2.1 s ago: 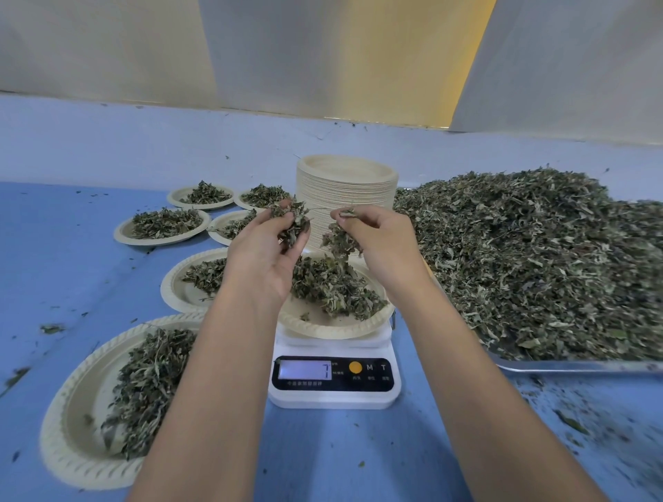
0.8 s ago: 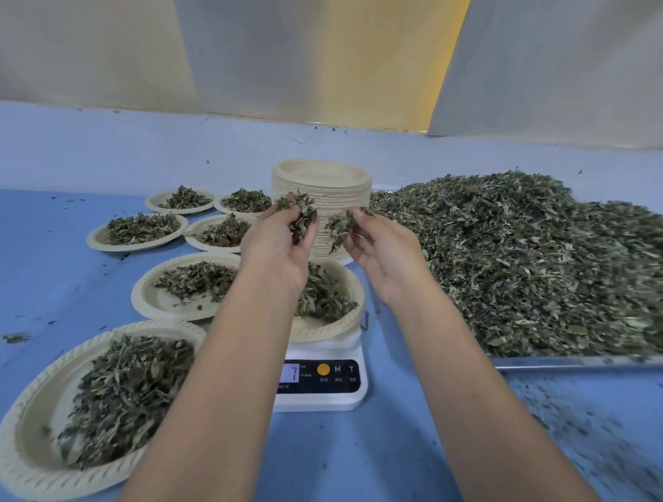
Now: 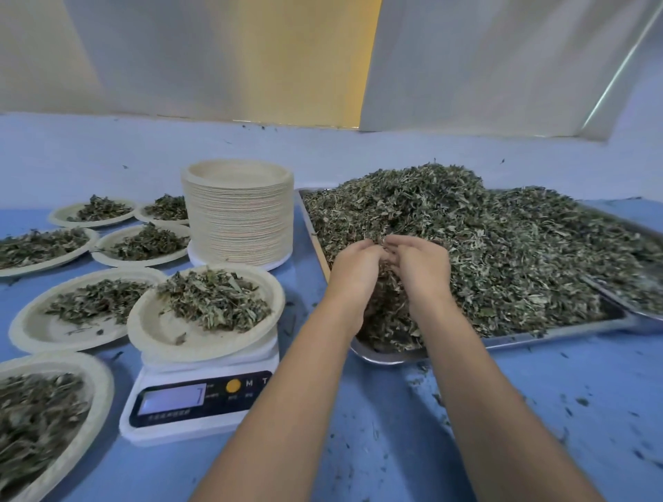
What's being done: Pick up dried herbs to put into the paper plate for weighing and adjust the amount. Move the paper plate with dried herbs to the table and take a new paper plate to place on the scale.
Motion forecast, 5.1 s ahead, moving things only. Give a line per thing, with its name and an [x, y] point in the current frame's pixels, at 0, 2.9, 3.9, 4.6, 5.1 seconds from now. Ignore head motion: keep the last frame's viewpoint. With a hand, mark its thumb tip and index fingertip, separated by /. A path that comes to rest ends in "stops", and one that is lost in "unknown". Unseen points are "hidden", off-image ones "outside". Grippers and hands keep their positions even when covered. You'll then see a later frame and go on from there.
paper plate with dried herbs: [206, 312] outside outside outside outside
left hand: [388, 255]/[377, 234] outside outside [147, 206]/[163, 204] [164, 214]/[179, 209]
right hand: [394, 257]/[378, 239] [88, 243]/[102, 251] [106, 257]/[122, 261] [213, 172]/[211, 171] [232, 182]/[224, 185]

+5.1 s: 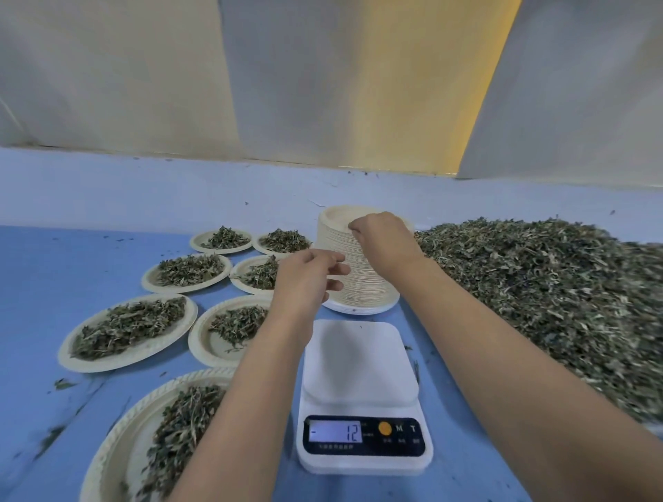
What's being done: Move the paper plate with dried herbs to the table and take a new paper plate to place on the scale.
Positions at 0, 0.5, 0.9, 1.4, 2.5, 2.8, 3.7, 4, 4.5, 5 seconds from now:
beige paper plate: [363, 219] [350, 209] [345, 282] [358, 344] [362, 353] stops
handful of dried herbs: hidden hidden hidden hidden hidden [489, 330] [379, 280] [362, 311] [366, 345] [366, 345]
left hand: [329, 260]/[345, 258] [319, 247]/[334, 258] [289, 287]/[297, 299] [276, 296]/[293, 323] [407, 289]/[434, 308] [414, 291]/[442, 311] [319, 263]/[348, 267] [319, 265]/[348, 269] [324, 268]/[353, 272] [329, 268]/[341, 265]
right hand: [367, 230]/[356, 231] [356, 249]/[343, 232] [372, 266]/[376, 238] [420, 297]/[405, 319] [471, 354]/[470, 324] [475, 354]/[466, 333] [383, 268]/[380, 256] [355, 292]/[360, 285] [366, 286]/[359, 294] [377, 276]/[369, 276]

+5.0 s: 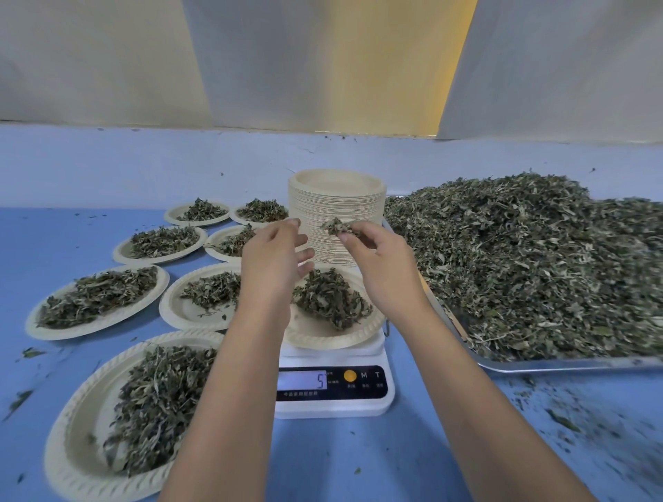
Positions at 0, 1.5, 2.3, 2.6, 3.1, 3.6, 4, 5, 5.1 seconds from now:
sprig of dried herbs: hidden hidden hidden [435, 287] [446, 279] [332, 235] [320, 247] [300, 238] [300, 239]
left hand: [291, 224]/[304, 222] [314, 231]/[325, 233] [378, 240]/[399, 247] [350, 229]/[370, 235] [333, 228]/[355, 232] [285, 212]/[300, 220] [312, 228]/[318, 216] [295, 227]/[297, 214] [295, 227]/[297, 214]
right hand: [341, 231]/[334, 232] [332, 250]/[326, 261] [432, 292]/[426, 273] [438, 296]/[416, 282] [457, 266]/[443, 257] [340, 229]/[329, 209] [330, 254]/[320, 226] [325, 239]/[320, 235] [329, 232]/[324, 231]

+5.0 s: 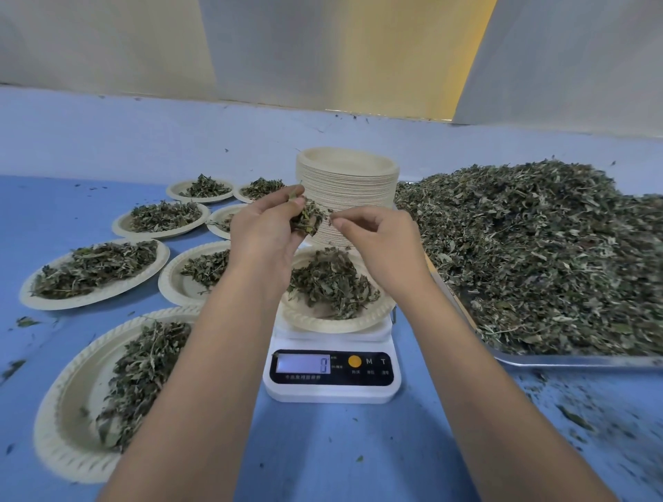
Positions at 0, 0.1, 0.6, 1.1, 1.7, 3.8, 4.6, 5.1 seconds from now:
beige paper plate: [336, 291] [336, 291] [336, 291] [336, 291] [336, 291] hidden hidden outside
handful of dried herbs: [334, 284] [334, 284] [334, 284] [334, 284] [334, 284] hidden hidden outside
sprig of dried herbs: [308, 216] [308, 217] [325, 212] [456, 240] [500, 264] hidden hidden hidden
left hand: [303, 204]/[306, 190] [303, 204]/[306, 190] [322, 199]/[326, 186] [449, 230]/[462, 216] [490, 251]/[511, 238] [240, 176]/[266, 167] [240, 189]/[265, 176] [253, 181]/[278, 172]
right hand: [334, 218]/[329, 213] [339, 211]/[334, 209] [365, 192]/[353, 186] [474, 213]/[444, 211] [500, 242]/[487, 228] unknown

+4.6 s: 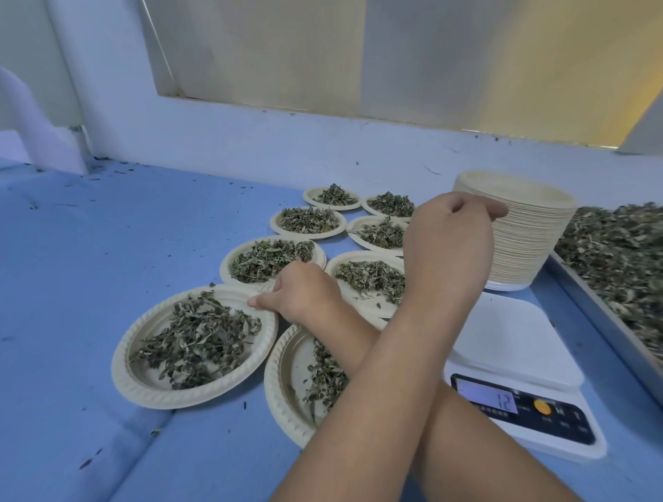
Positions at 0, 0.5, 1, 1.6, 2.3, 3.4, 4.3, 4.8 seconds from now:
beige paper plate: [516, 189] [516, 189] [516, 189] [515, 187] [523, 180] [519, 303] [518, 327] [518, 327]
left hand: [470, 216]/[518, 209] [484, 209]/[534, 206] [514, 223]/[558, 208] [485, 237]/[513, 227] [483, 241]/[510, 232] [429, 250]/[433, 280] [506, 257]/[494, 283] [661, 271]/outside

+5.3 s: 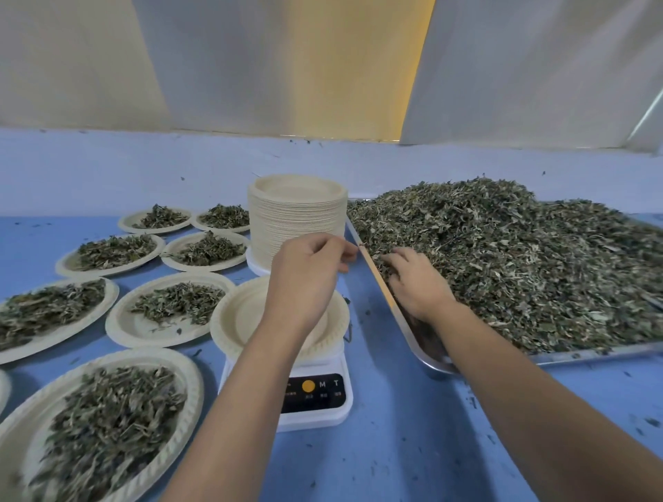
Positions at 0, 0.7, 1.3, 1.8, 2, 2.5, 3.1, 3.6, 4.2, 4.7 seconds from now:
handful of dried herbs: hidden hidden hidden [398, 271] [409, 276] [413, 224] [282, 282] [276, 271] [296, 239] [293, 240]
left hand: [335, 240]/[361, 251] [335, 243]/[359, 253] [340, 247]/[361, 258] [333, 249]/[355, 261] [332, 250]/[354, 261] [291, 232]/[314, 244] [225, 225]/[250, 231] [227, 228]/[253, 235] [231, 229]/[257, 236] [232, 231]/[258, 237]
right hand: [393, 270]/[383, 256] [386, 266]/[383, 246] [386, 277]/[378, 273] [392, 275]/[398, 283] [414, 251]/[414, 269] [419, 188]/[399, 196] [260, 242]/[259, 255] [258, 242]/[262, 250] [296, 209]/[292, 217] [291, 210]/[287, 216]

